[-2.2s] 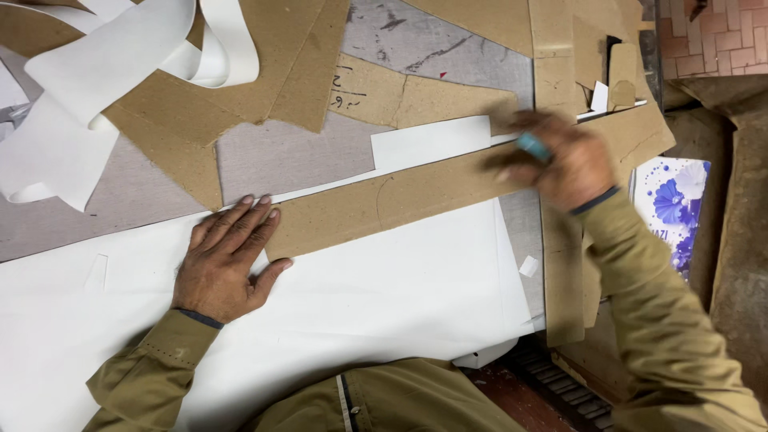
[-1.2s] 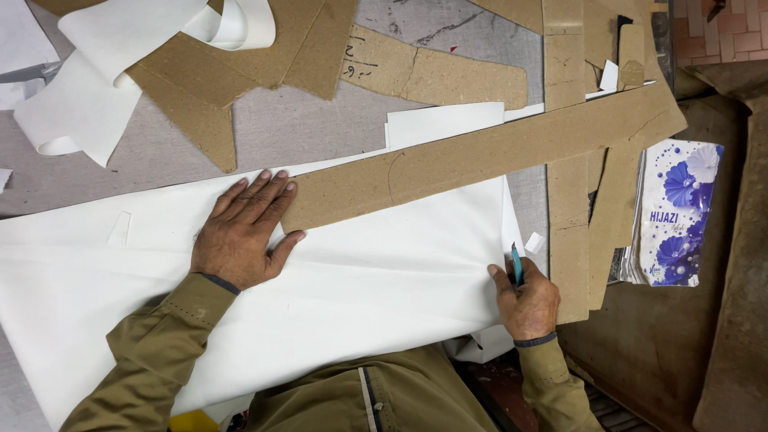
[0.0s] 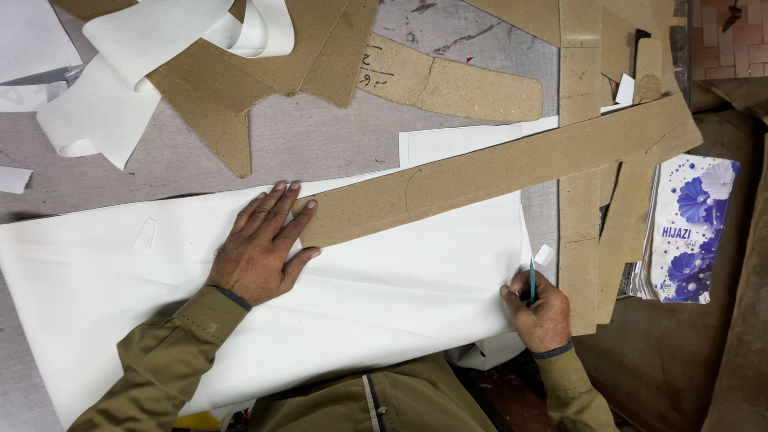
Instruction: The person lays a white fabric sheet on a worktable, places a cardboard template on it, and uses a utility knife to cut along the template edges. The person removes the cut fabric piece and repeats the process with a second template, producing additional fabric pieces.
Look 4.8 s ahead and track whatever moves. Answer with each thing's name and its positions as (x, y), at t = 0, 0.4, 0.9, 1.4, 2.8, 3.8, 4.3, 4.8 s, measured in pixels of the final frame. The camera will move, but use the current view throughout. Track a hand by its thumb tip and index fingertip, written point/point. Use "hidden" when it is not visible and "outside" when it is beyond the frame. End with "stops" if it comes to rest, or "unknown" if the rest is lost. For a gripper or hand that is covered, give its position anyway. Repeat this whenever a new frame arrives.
white fabric sheet: (282, 306) (285, 300) (249, 288) stops
teal pen-like knife: (532, 283) (529, 276) (501, 188) (498, 196) (453, 211) (541, 189) (548, 190) (538, 169)
left hand: (317, 253)/(311, 205) (314, 250)/(307, 203) (310, 248)/(308, 201) (310, 244)/(310, 197) (311, 233)/(335, 205) (342, 232)/(360, 208) (330, 230)/(356, 209) (309, 234)/(334, 199)
right hand: (505, 290)/(514, 292) (506, 277)/(519, 267) (473, 214)/(485, 151) (472, 217)/(481, 164) (426, 215)/(446, 175) (509, 198)/(533, 159) (513, 202)/(540, 148) (504, 204)/(545, 133)

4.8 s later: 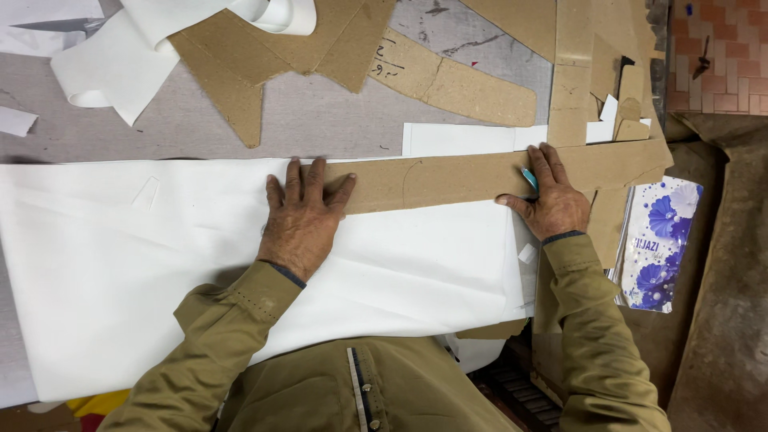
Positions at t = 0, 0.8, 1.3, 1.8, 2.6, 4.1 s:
long cardboard strip template: (490, 176) (469, 177) (439, 198) (432, 198) (467, 164) (468, 180)
teal pen-like knife: (529, 179) (605, 130) (307, 181) (286, 172) (337, 211) hidden
left hand: (323, 210)/(350, 181) (344, 221)/(344, 193) (353, 228)/(346, 204) (353, 232)/(349, 203) (356, 180)/(353, 170) (313, 231)/(323, 216)
right hand: (497, 207)/(536, 149) (550, 141)/(571, 114) (320, 201)/(289, 206) (306, 207)/(284, 210) (331, 221)/(304, 211) (300, 182)/(285, 160)

